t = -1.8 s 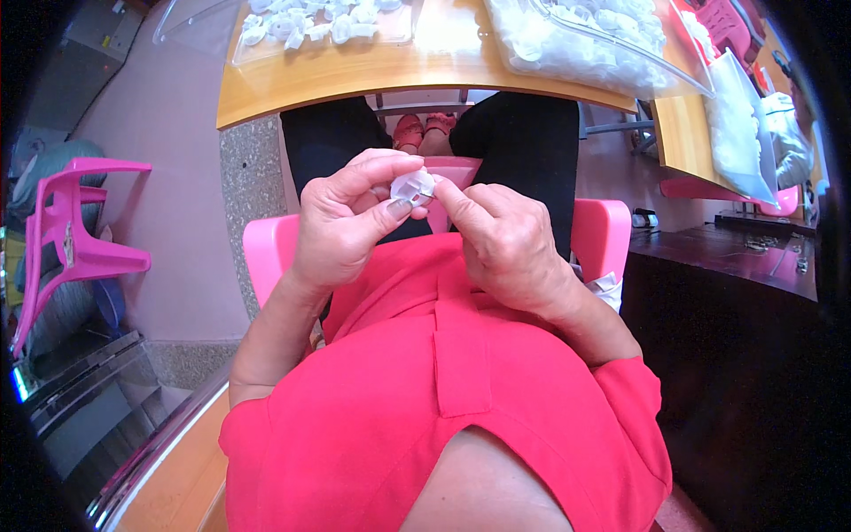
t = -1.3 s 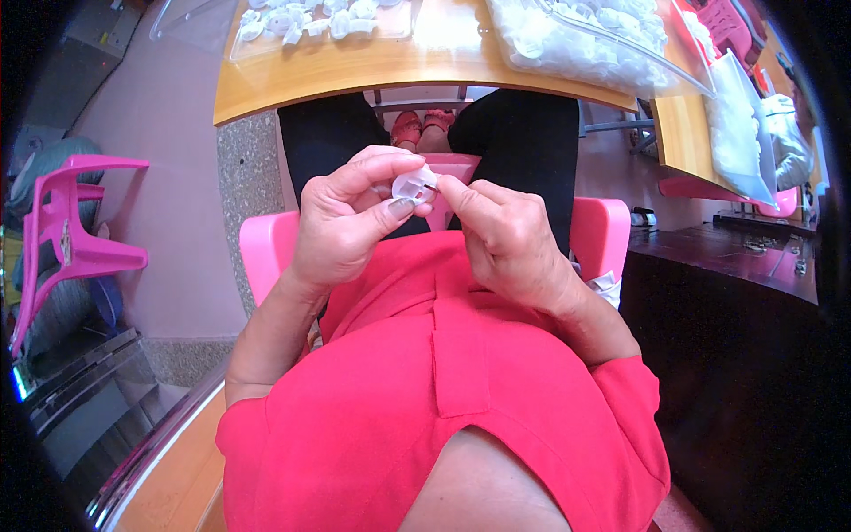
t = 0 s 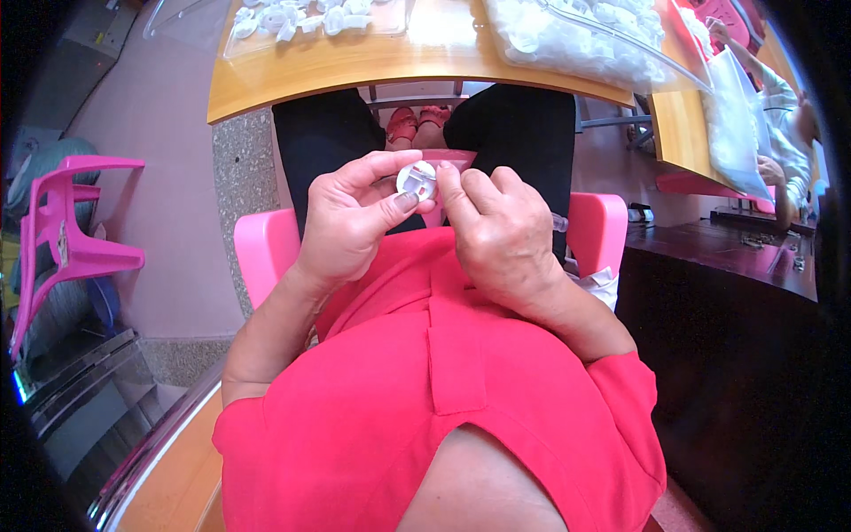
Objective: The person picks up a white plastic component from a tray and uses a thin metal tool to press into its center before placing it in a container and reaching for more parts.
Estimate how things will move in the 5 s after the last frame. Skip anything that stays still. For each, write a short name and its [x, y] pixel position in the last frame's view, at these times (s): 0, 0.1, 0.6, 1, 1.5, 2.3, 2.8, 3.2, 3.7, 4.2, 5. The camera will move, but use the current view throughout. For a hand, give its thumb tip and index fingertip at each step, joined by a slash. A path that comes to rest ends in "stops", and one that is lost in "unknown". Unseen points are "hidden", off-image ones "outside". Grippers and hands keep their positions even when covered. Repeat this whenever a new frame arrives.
round white plastic component: [416, 182] [420, 187] [417, 190] [414, 183] [416, 188] [410, 171] [405, 167] [410, 163] [407, 164] [408, 171] [402, 167]
thin metal tool with translucent handle: [437, 182] [437, 186] [434, 194] [440, 183] [436, 190] [428, 176] [424, 173] [426, 168] [424, 168] [423, 180] [429, 166]
left hand: [413, 198]/[419, 157] [419, 203]/[424, 163] [415, 201]/[420, 167] [405, 196]/[420, 158] [409, 200]/[420, 163] [405, 189]/[409, 144] [407, 189]/[405, 144] [413, 184]/[408, 140] [410, 183]/[404, 137] [416, 191]/[411, 151] [404, 186]/[398, 147]
right hand: [455, 214]/[452, 171] [453, 218]/[451, 174] [454, 219]/[451, 182] [467, 217]/[460, 171] [455, 215]/[454, 183] [457, 212]/[445, 172] [444, 209]/[442, 176] [446, 204]/[443, 163] [442, 202]/[440, 161] [438, 206]/[443, 176] [465, 195]/[447, 155]

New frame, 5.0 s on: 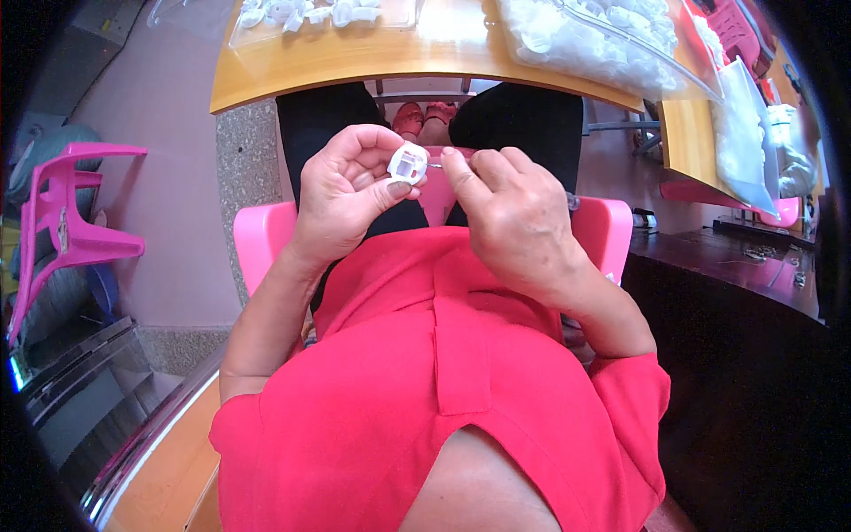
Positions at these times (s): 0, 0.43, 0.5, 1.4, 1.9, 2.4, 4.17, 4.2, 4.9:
thin metal tool with translucent handle: [436, 165] [432, 177] [433, 179] [498, 181] [492, 184] [490, 175] [494, 184] [495, 186] [435, 145]
left hand: [410, 184]/[405, 143] [419, 198]/[414, 156] [420, 200]/[416, 157] [421, 204]/[422, 166] [418, 194]/[416, 160] [409, 190]/[419, 160] [402, 181]/[418, 163] [403, 183]/[420, 167] [385, 174]/[403, 149]
right hand: [471, 196]/[455, 155] [466, 206]/[449, 164] [462, 208]/[451, 168] [455, 214]/[459, 193] [440, 203]/[448, 186] [456, 204]/[456, 183] [454, 209]/[440, 172] [456, 210]/[440, 174] [478, 179]/[453, 125]

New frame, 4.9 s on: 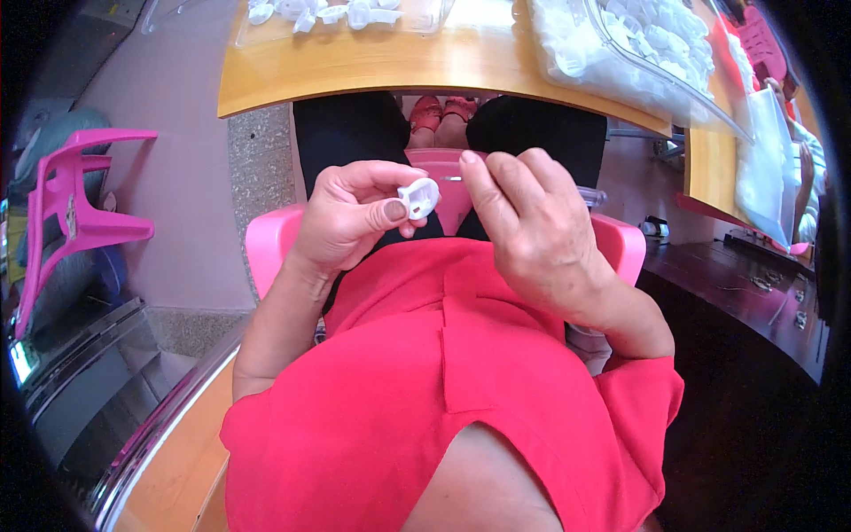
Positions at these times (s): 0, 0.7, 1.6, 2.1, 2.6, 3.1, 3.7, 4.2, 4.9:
round white plastic component: [419, 197] [261, 57] hidden hidden hidden hidden hidden hidden hidden
round white plastic component: hidden hidden hidden hidden hidden hidden outside [478, 69] [417, 78]
thin metal tool with translucent handle: [455, 178] [465, 147] hidden hidden hidden hidden [489, 85] [516, 53] [447, 75]
left hand: [401, 206]/[421, 175] [239, 88]/[230, 27] [619, 317]/[640, 317] [605, 301]/[636, 299] [706, 114]/[718, 108] [664, 49]/[668, 50] outside [478, 102]/[474, 56] [387, 85]/[416, 54]
right hand: [497, 215]/[476, 160] [509, 175]/[480, 133] [428, 167]/[426, 162] [401, 158]/[401, 156] [443, 161]/[446, 160] [466, 198]/[454, 192] [501, 114]/[476, 113] [506, 69]/[482, 90] [491, 121]/[462, 66]

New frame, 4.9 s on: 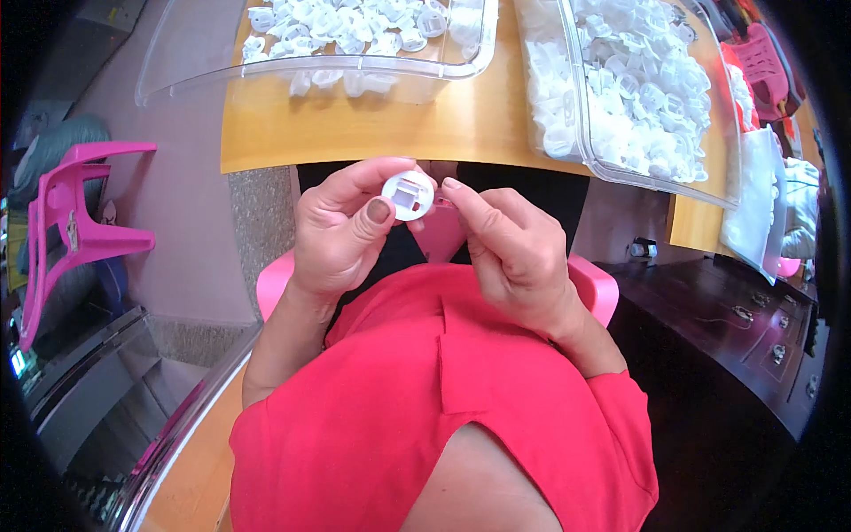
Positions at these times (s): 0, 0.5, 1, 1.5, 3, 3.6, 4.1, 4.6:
round white plastic component: [408, 196] [413, 200] [405, 238] [400, 286] [398, 320] [404, 337] [397, 301] [395, 297]
thin metal tool with translucent handle: [436, 184] [433, 206] [424, 242] [417, 275] [418, 316] [418, 322] [425, 296] [417, 292]
left hand: [381, 208]/[408, 163] [393, 210]/[414, 168] [379, 240]/[406, 205] [384, 297]/[399, 254] [380, 324]/[396, 293] [388, 344]/[408, 315] [384, 310]/[396, 271] [384, 307]/[391, 270]
right hand: [473, 223]/[449, 183] [465, 234]/[446, 189] [451, 265]/[442, 229] [440, 296]/[430, 266] [442, 345]/[440, 311] [454, 340]/[443, 310] [449, 328]/[440, 304] [438, 324]/[428, 297]

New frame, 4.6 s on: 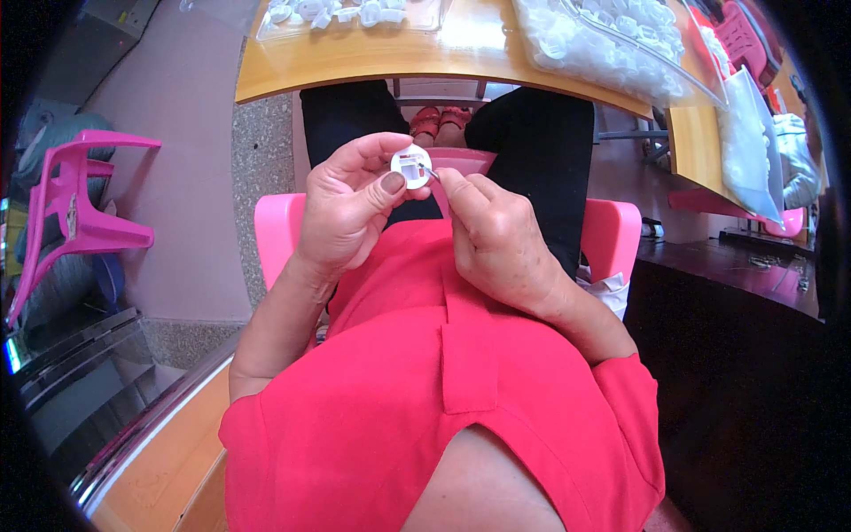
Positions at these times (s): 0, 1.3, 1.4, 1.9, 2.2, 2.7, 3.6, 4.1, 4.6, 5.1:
round white plastic component: [411, 168] [417, 182] [416, 184] [420, 197] [428, 214] [419, 188] [425, 193] [428, 195] [419, 191] [424, 197]
thin metal tool with translucent handle: [433, 174] [438, 191] [441, 190] [501, 211] [504, 223] [443, 194] [441, 194] [504, 210] [511, 202] [506, 208]
left hand: [399, 177]/[406, 139] [404, 179]/[418, 157] [397, 176]/[417, 157] [406, 186]/[429, 173] [424, 200]/[441, 195] [396, 171]/[421, 166] [410, 180]/[427, 174] [414, 179]/[433, 176] [398, 171]/[422, 168] [409, 178]/[431, 176]
right hand: [459, 216]/[446, 177] [471, 217]/[471, 185] [475, 223]/[466, 181] [463, 226]/[459, 193] [474, 244]/[479, 222] [480, 225]/[471, 184] [470, 223]/[471, 207] [471, 225]/[464, 189] [479, 212]/[470, 177] [467, 223]/[471, 197]

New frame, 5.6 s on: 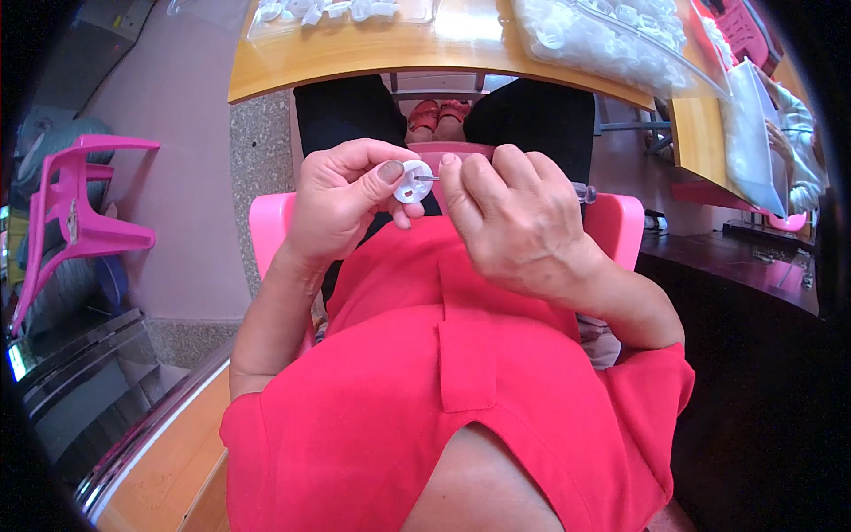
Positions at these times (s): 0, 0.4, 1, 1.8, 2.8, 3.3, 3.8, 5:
round white plastic component: [412, 182] [410, 188] outside hidden hidden hidden hidden hidden
round white plastic component: hidden hidden hidden outside [373, 160] [400, 176] [393, 175] [399, 165]
thin metal tool with translucent handle: [503, 186] [495, 199] [470, 143] [461, 179] [407, 177] [409, 155] [417, 185] [424, 168]
left hand: [395, 165]/[417, 161] [394, 170]/[414, 168] outside outside [360, 180]/[371, 127] [387, 185]/[390, 149] [378, 189]/[395, 150] [379, 174]/[396, 139]
right hand: [468, 198]/[458, 164] [462, 212]/[451, 179] [500, 179]/[501, 171] [487, 205]/[477, 199] [449, 213]/[423, 170] [431, 190]/[422, 151] [456, 217]/[426, 172] [477, 198]/[439, 155]

